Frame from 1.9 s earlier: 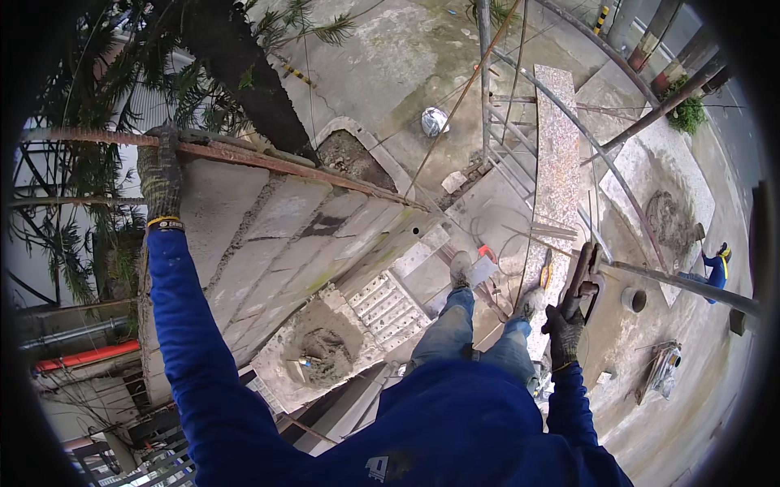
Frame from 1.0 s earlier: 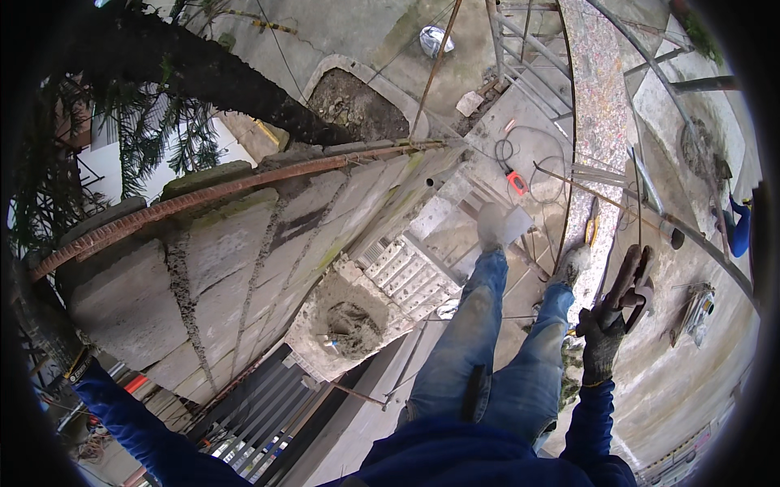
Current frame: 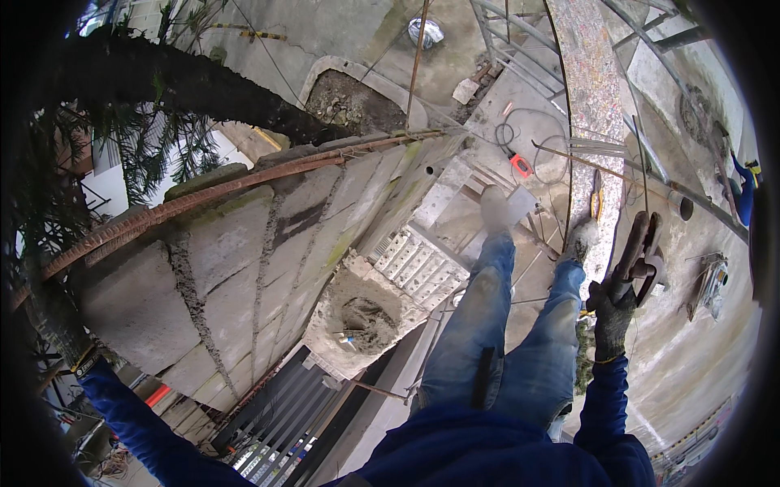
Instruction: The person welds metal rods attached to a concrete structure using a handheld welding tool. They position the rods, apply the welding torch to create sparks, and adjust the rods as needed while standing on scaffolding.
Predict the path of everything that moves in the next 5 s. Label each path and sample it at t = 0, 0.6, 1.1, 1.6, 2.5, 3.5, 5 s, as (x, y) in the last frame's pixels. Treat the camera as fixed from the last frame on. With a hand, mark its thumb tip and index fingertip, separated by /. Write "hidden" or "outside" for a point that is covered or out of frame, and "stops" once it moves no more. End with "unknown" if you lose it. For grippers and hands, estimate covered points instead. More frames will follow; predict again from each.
welding electrode holder: (636, 259) (642, 263) (637, 258) (641, 257) (628, 248) (551, 259) (562, 255)
short rusty rebar rod: (177, 207) (181, 203) (173, 212) (161, 218) (160, 226) (153, 233) (121, 259)
left hand: (42, 284)/(33, 269) (45, 288)/(33, 272) (51, 303)/(39, 286) (53, 297)/(45, 283) (56, 296)/(57, 279) (54, 290)/(58, 279) (64, 286)/(66, 275)
right hand: (594, 285)/(603, 286) (603, 288)/(611, 289) (598, 284)/(605, 289) (603, 282)/(607, 287) (592, 279)/(600, 278) (540, 298)/(549, 292) (553, 295)/(562, 292)

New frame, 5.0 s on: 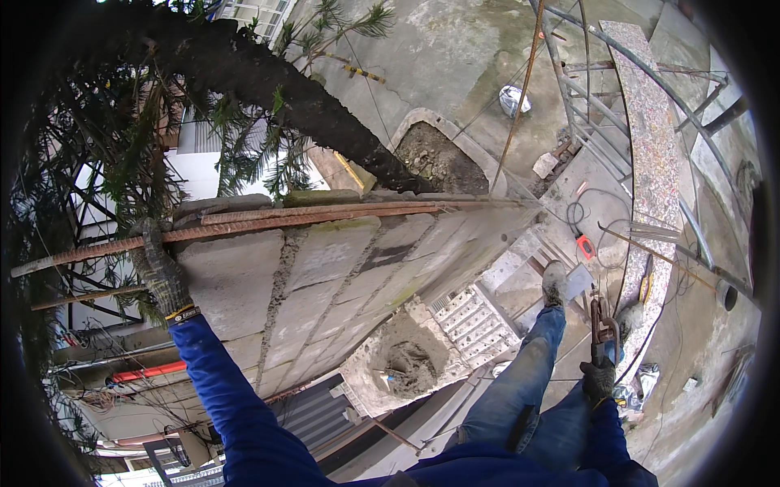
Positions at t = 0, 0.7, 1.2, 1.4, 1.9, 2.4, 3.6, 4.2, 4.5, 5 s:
welding electrode holder: (602, 331) (636, 336) (667, 340) (681, 341) (693, 357) (689, 361) (682, 305) (619, 266) (598, 237) (582, 204)
short rusty rebar rod: (219, 229) (171, 217) (163, 190) (172, 188) (164, 200) (158, 186) (477, 272) (490, 280) (490, 266) (487, 266)
left hand: (152, 226)/(154, 218) (181, 210)/(178, 208) (180, 190)/(184, 190) (180, 186)/(179, 180) (152, 190)/(165, 183) (76, 154)/(96, 152) (484, 274)/(475, 273) (494, 281)/(489, 285) (493, 266)/(486, 267) (493, 268)/(484, 264)
right hand: (586, 367)/(595, 365) (598, 286)/(607, 284) (662, 281)/(672, 283) (670, 324)/(676, 329) (664, 382)/(669, 386) (658, 387)/(664, 392) (665, 344)/(676, 335) (607, 299)/(615, 292) (590, 271)/(594, 265) (579, 239)/(581, 227)

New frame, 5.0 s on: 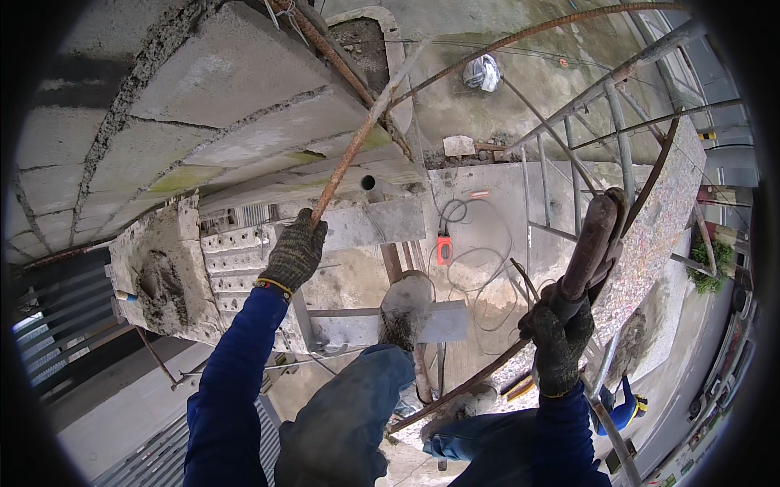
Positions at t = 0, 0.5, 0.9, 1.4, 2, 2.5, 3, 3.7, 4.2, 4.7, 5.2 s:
welding electrode holder: (591, 253) (680, 239) (661, 227) (661, 223) (656, 220) (651, 205) (633, 193) (500, 157) (522, 154) (589, 165) (598, 171)
short rusty rebar rod: (314, 219) (291, 230) (269, 293) (381, 150) (320, 189) (327, 182) (318, 201) (306, 225) (293, 248) (247, 251) (199, 350)
left hand: (325, 228)/(313, 212) (297, 246)/(279, 220) (315, 297)/(296, 261) (389, 169)/(364, 147) (318, 198)/(309, 190) (324, 192)/(318, 187) (331, 214)/(313, 196) (401, 299)/(397, 285) (279, 244)/(297, 232) (214, 295)/(219, 283) (116, 431)/(112, 418)
right hand: (541, 310)/(552, 286) (627, 253)/(622, 235) (628, 228)/(621, 229) (624, 227)/(618, 226) (614, 223)/(611, 227) (605, 219)/(604, 225) (588, 216)/(587, 218) (487, 209)/(495, 201) (508, 207)/(507, 202) (538, 206)/(549, 205) (543, 212)/(553, 206)

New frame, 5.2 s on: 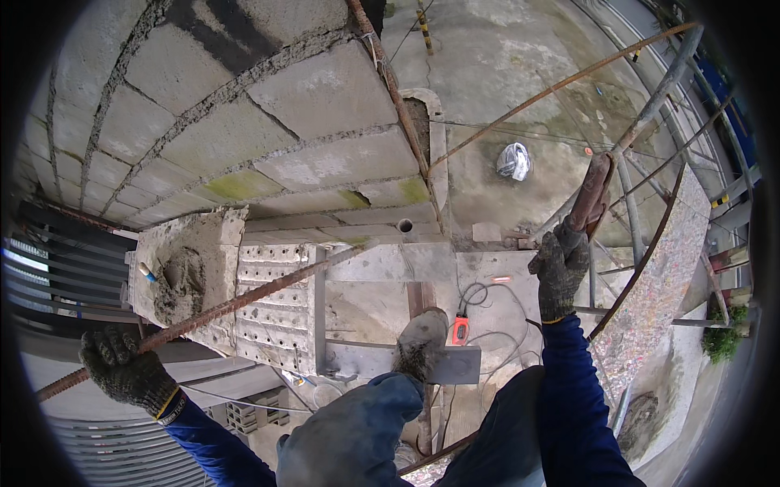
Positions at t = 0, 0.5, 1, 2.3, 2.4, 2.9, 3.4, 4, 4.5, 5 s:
welding electrode holder: (591, 197) (586, 200) (582, 200) (538, 197) (531, 196) (525, 152) (500, 156) (493, 173) (496, 147) (485, 158)
short rusty rebar rod: (219, 310) (156, 456) (99, 379) (341, 257) (343, 255) (339, 256) (341, 255) (341, 256) (340, 252) (329, 274)
left hand: (89, 348)/(93, 333) (123, 434)/(127, 424) (203, 448)/(201, 439) (318, 297)/(305, 292) (319, 294)/(307, 285) (337, 268)/(331, 266) (342, 265)/(336, 268) (343, 266)/(335, 264) (349, 262)/(337, 250) (324, 304)/(314, 283)
right hand: (549, 237)/(557, 233) (547, 238)/(554, 233) (545, 237)/(550, 234) (514, 240)/(522, 233) (507, 240)/(515, 234) (509, 215)/(516, 205) (498, 210)/(500, 207) (489, 222)/(498, 209) (496, 204)/(497, 194) (490, 212)/(493, 203)

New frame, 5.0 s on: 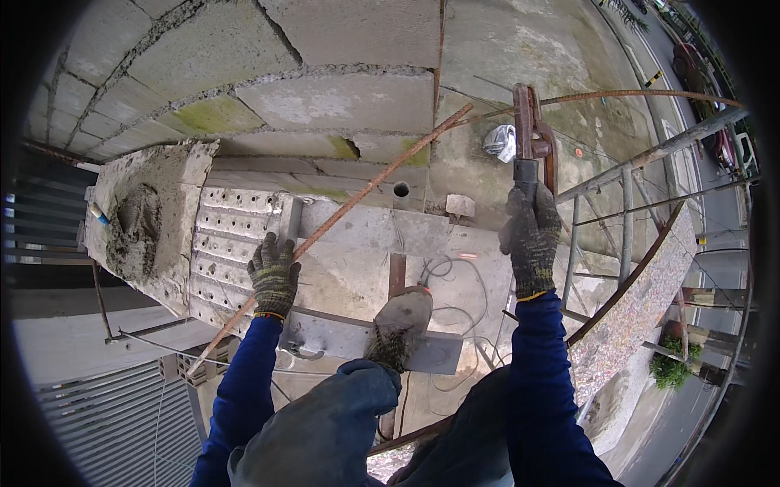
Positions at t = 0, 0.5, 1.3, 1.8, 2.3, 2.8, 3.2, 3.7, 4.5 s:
welding electrode holder: (529, 140) (523, 153) (502, 153) (498, 149) (492, 152) (495, 153) (495, 153) (499, 154) (511, 156)
left hand: (301, 264)/(292, 238) (293, 272)/(285, 248) (410, 345)/(421, 328) (415, 346)/(422, 330) (424, 347)/(429, 335) stops
right hand: (521, 200)/(524, 190) (512, 201)/(516, 193) (493, 201)/(509, 190) (497, 197)/(512, 188) (492, 197)/(506, 188) (491, 202)/(506, 189) (491, 203)/(506, 190) (492, 204)/(506, 191) (492, 210)/(506, 192)

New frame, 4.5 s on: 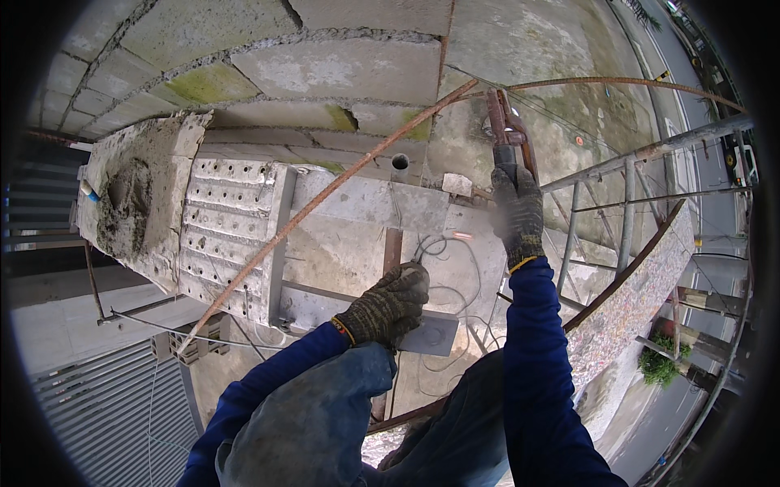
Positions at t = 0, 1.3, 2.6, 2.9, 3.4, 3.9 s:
welding electrode holder: (506, 133) (489, 131) stops

